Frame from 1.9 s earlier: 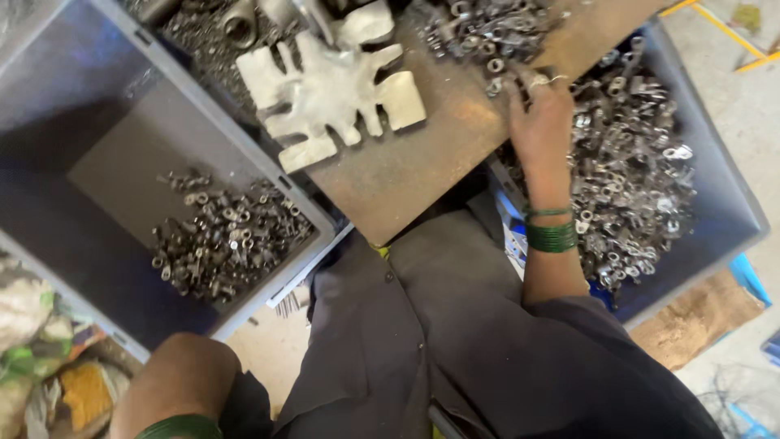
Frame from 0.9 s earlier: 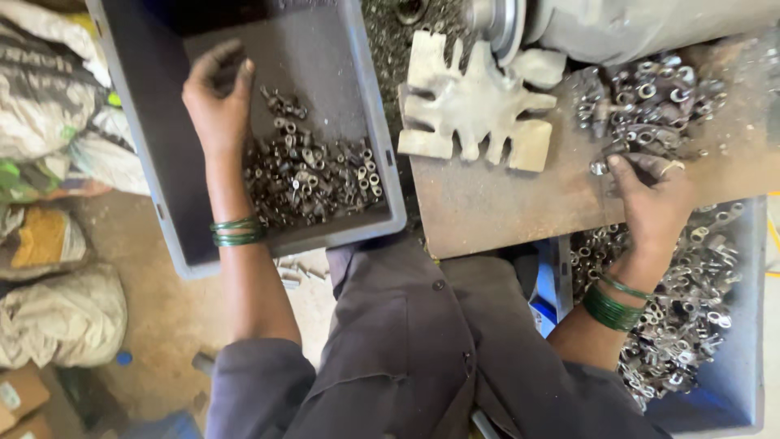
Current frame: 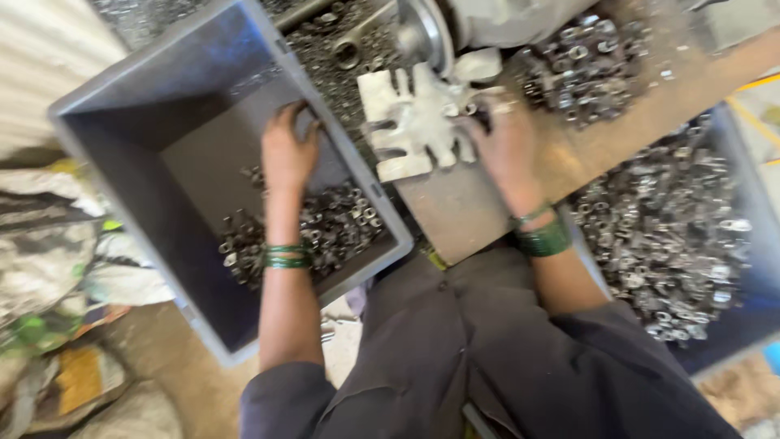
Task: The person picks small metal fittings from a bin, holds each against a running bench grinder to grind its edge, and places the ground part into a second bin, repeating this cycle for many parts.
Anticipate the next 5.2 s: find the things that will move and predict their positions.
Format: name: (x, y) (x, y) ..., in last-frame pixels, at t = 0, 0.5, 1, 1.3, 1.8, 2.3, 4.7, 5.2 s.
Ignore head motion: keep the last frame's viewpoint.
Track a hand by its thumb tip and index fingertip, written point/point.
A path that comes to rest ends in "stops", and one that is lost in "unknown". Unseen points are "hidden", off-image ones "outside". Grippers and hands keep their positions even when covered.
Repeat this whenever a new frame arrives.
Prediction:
small metal fitting: (469, 110) (465, 103) (465, 79) (464, 76) (463, 89) (451, 93) hidden hidden
left hand: (316, 124)/(304, 102) (406, 154)/(357, 92) (405, 141)/(368, 94) (400, 140)/(368, 96) (397, 135)/(364, 93) (370, 136)/(335, 98) (304, 95)/(289, 79) (297, 105)/(289, 97)
right hand: (464, 118)/(479, 101) (460, 117)/(476, 105) (465, 92)/(477, 82) (466, 86)/(477, 76) (465, 101)/(479, 95) (440, 102)/(452, 85) (462, 62)/(463, 41) unknown

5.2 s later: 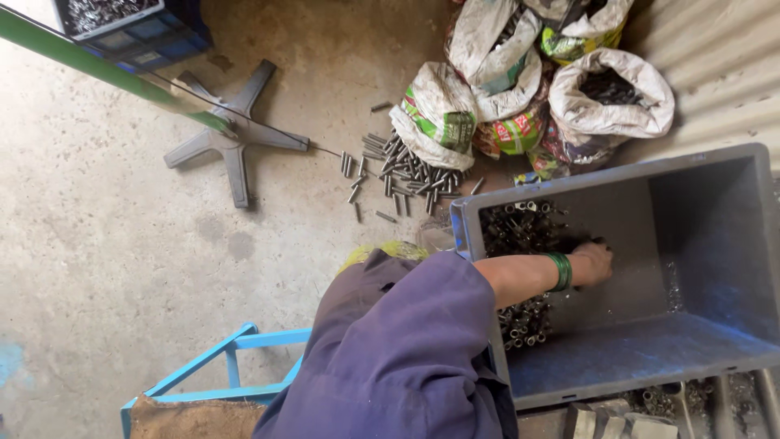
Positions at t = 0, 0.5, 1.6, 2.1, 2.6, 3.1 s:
handful of metal fittings: (592, 250) (571, 263) (486, 249) (528, 224) (567, 260) outside
left hand: (591, 282)/(600, 275) (549, 303)/(574, 285) (463, 261)/(506, 254) (536, 243)/(553, 233) (566, 278)/(601, 264) outside

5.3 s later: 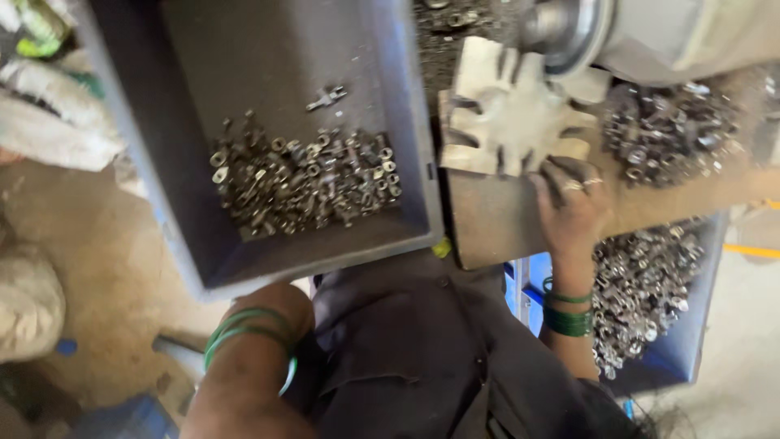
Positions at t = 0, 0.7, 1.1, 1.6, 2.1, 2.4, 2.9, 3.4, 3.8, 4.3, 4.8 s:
small metal fitting: hidden hidden hidden (621, 148) (532, 141) (532, 119) (536, 95) (541, 93) (556, 118) (531, 104) (528, 122)
right hand: (535, 176)/(547, 163) (607, 171)/(619, 160) (588, 148)/(607, 129) (599, 141)/(610, 131) (521, 155)/(543, 148) (523, 135)/(540, 133) (533, 109)/(549, 108) (541, 104)/(556, 99) (550, 125)/(565, 127) (526, 119)/(541, 119) (525, 135)/(541, 136)

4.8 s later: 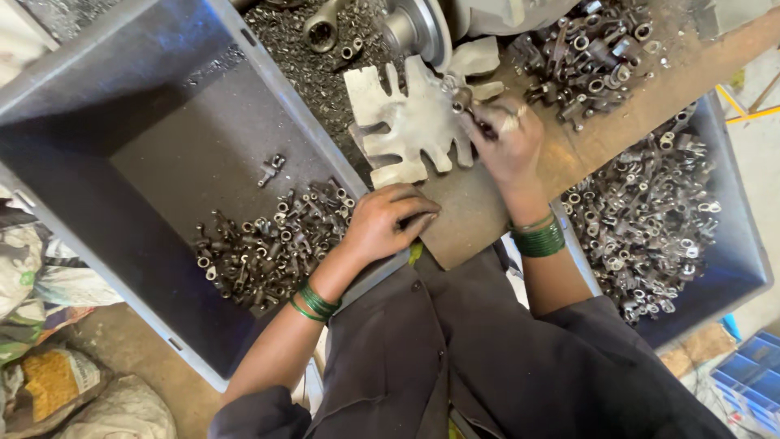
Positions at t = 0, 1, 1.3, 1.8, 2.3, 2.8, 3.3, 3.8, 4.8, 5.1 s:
small metal fitting: hidden hidden hidden (563, 44) (475, 112) (463, 92) (463, 77) stops
right hand: (463, 114)/(476, 108) (645, 175)/(663, 170) (546, 61)/(569, 53) (546, 57)/(577, 23) (487, 123)/(499, 108) (462, 110)/(477, 100) (464, 92)/(478, 84) (464, 85)/(478, 73) (467, 95)/(480, 87) (464, 94)/(480, 91)

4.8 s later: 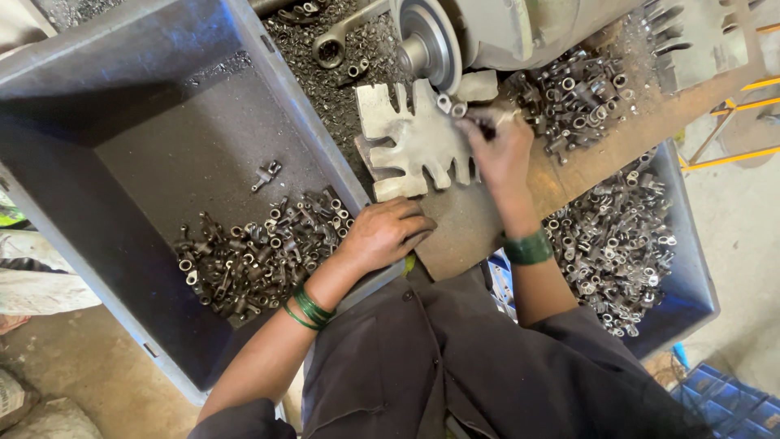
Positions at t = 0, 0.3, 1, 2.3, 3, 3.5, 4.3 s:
small metal fitting: hidden hidden hidden (529, 115) (460, 131) (460, 111) (455, 100)
right hand: (460, 123)/(473, 117) (458, 121)/(472, 120) (457, 121)/(474, 122) (525, 125)/(534, 110) (450, 137)/(467, 117) (458, 128)/(472, 121) (457, 113)/(469, 105)

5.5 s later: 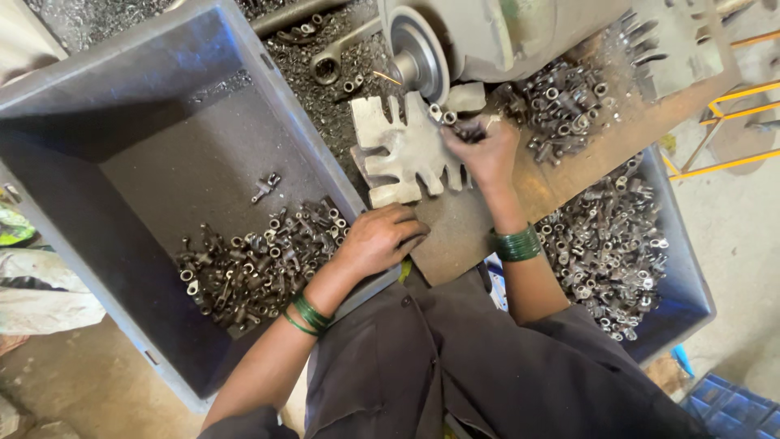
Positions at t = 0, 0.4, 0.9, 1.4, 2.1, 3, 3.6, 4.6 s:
small metal fitting: (447, 117) (445, 136) hidden hidden hidden hidden hidden hidden
small metal fitting: hidden hidden hidden (534, 158) (451, 138) (443, 114) (461, 129) hidden
left hand: (419, 240)/(423, 231) (404, 245)/(407, 237) (400, 243)/(404, 236) (406, 243)/(410, 235) (408, 244)/(414, 234) (415, 245)/(420, 236) (413, 243)/(417, 234) (258, 235)/(267, 224)
right hand: (446, 130)/(461, 128) (449, 161)/(453, 155) (578, 194)/(590, 186) (516, 165)/(528, 145) (450, 155)/(463, 144) (447, 123)/(457, 118) (465, 146)/(473, 147) (593, 144)/(611, 126)

